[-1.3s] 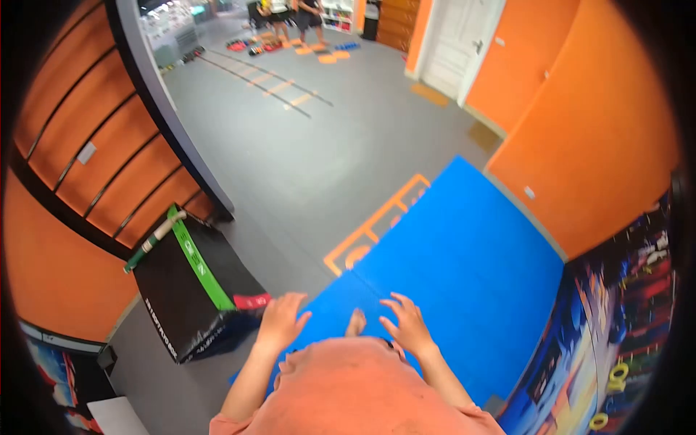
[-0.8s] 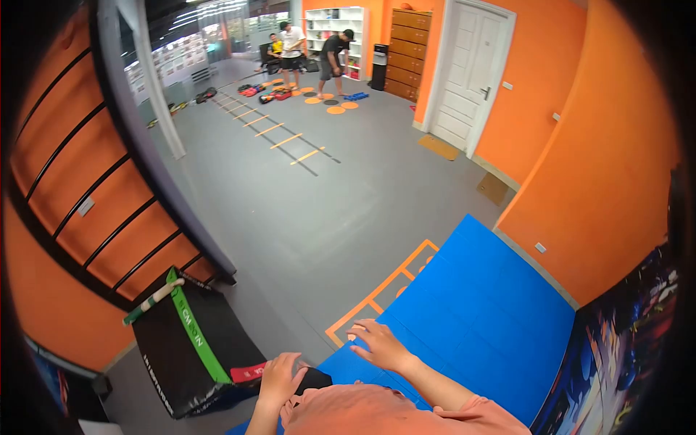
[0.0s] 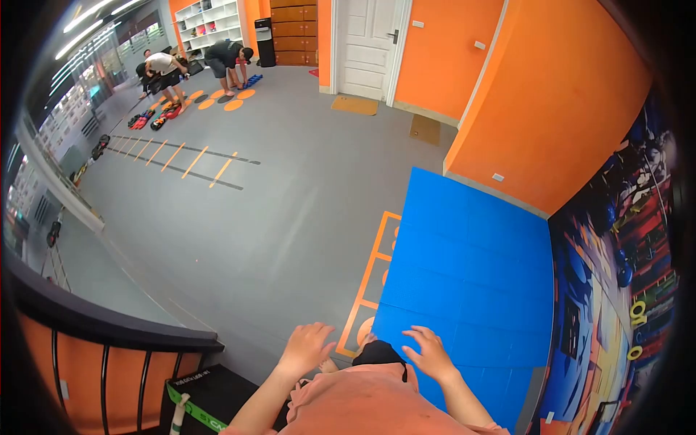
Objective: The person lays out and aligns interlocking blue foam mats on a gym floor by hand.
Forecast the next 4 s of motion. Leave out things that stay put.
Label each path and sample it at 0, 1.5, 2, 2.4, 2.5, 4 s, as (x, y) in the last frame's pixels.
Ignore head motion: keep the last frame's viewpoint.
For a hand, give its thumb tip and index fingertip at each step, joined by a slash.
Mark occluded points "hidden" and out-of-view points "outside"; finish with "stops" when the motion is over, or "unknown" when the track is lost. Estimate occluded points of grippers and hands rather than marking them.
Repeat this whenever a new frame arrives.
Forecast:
left hand: (332, 343)/(330, 328) (359, 291)/(370, 295) (323, 309)/(323, 309) (310, 334)/(312, 332) (309, 334)/(312, 333) (336, 428)/outside
right hand: (403, 351)/(404, 335) (335, 385)/(346, 390) outside outside outside outside

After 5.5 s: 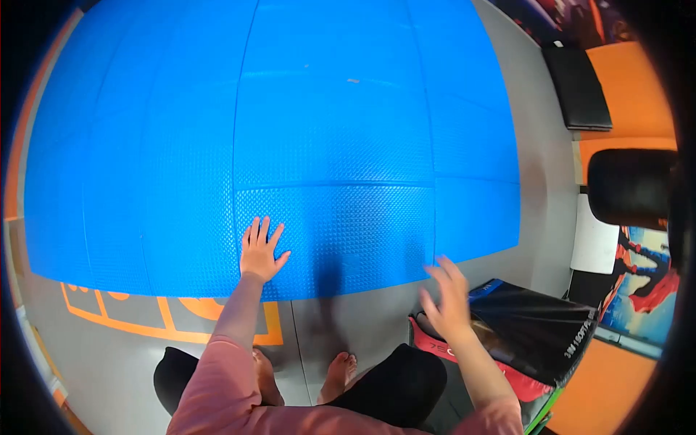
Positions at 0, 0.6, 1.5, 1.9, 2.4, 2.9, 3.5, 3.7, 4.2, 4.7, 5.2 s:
blue folding foam mat: (335, 103) (335, 103) (350, 115) (339, 112) (331, 113) (319, 109) (336, 100) (339, 101) (336, 100) (331, 97) (333, 94)
left hand: (287, 252)/(281, 225) (282, 258)/(281, 231) (280, 257)/(274, 232) (280, 260)/(275, 237) (280, 261)/(277, 239) (283, 262)/(278, 241) (282, 260)/(277, 237) (281, 260)/(275, 238) (279, 258)/(277, 233) (281, 252)/(281, 226) (282, 251)/(282, 227)
right hand: (425, 294)/(434, 270) (371, 233)/(388, 213) stops

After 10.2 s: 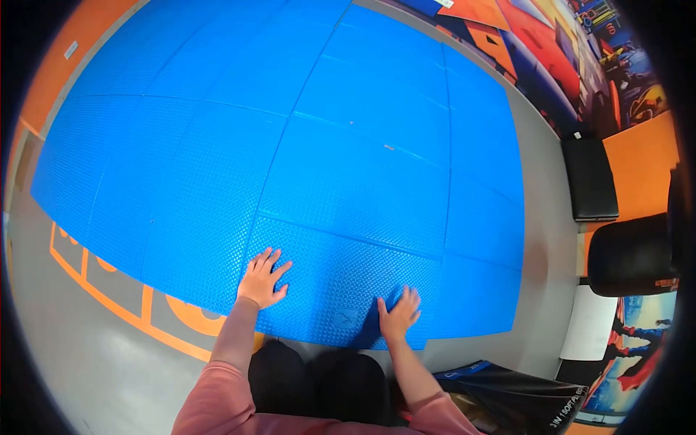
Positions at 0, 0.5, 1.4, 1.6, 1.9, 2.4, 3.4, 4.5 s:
blue folding foam mat: (368, 147) (367, 158) (366, 170) (370, 157) (374, 148) (382, 149) (356, 215) (320, 307)
left hand: (285, 286)/(291, 264) (284, 286)/(291, 264) (284, 287)/(289, 264) (280, 290)/(277, 264) (254, 303)/(230, 296) (256, 324)/(241, 292) (191, 387)/(184, 353) (145, 403)/(129, 380)
right hand: (380, 304)/(410, 291) (365, 346)/(411, 354) (363, 348)/(409, 349) (364, 348)/(412, 350) (366, 352)/(395, 348) (426, 353)/(426, 351) (437, 409)/(450, 391) (451, 428)/(455, 418)

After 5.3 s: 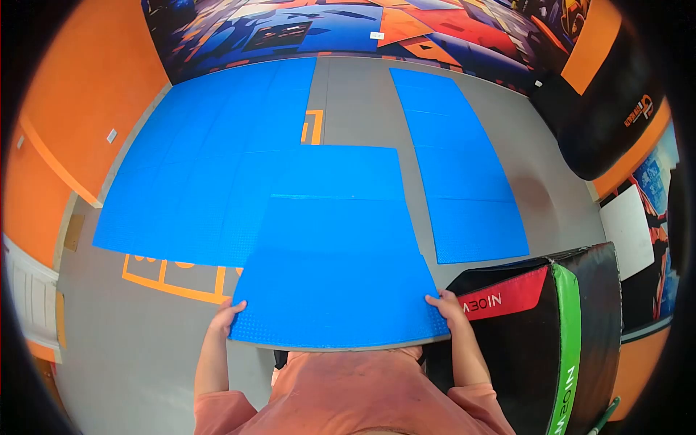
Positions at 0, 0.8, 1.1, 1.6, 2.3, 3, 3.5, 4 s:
blue folding foam mat: (337, 256) (339, 301) (329, 275) (335, 305) (323, 297) (334, 221) (349, 204) (357, 205)
left hand: (250, 306)/(249, 303) (209, 290)/(207, 278) (213, 294)/(216, 287) (240, 316)/(236, 316) (234, 319)/(229, 311) (312, 270)/(303, 259) (352, 247)/(365, 254) (318, 304)/(315, 289)
right hand: (423, 299)/(430, 290) (469, 278)/(465, 266) (447, 279)/(460, 263) (424, 308)/(425, 304) (417, 296)/(421, 287) (412, 286)/(430, 267) (370, 302)/(397, 281) (375, 298)/(398, 280)

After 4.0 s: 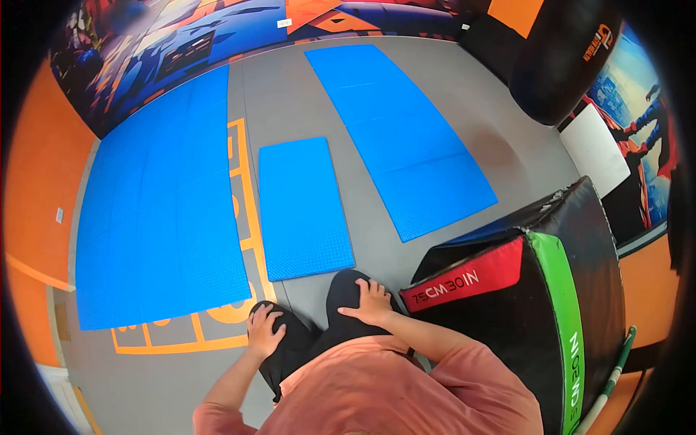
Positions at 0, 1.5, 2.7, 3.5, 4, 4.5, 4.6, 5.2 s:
blue folding foam mat: (400, 130) (347, 130) (292, 227) (287, 239) (285, 215) (286, 272) (290, 284) (291, 284)
left hand: (290, 329)/(281, 314) (285, 314)/(279, 310) (216, 327)/(219, 320) (191, 330)/(180, 314) (184, 306)/(175, 296) (139, 313)/(146, 306) (164, 310)/(170, 307) (203, 334)/(192, 318)
right hand: (343, 307)/(362, 279) (324, 191)/(327, 178) (418, 279)/(399, 283) (429, 296)/(433, 272) (413, 254)/(417, 245) (437, 258)/(442, 240) (416, 263)/(419, 249) (412, 279)/(414, 258)

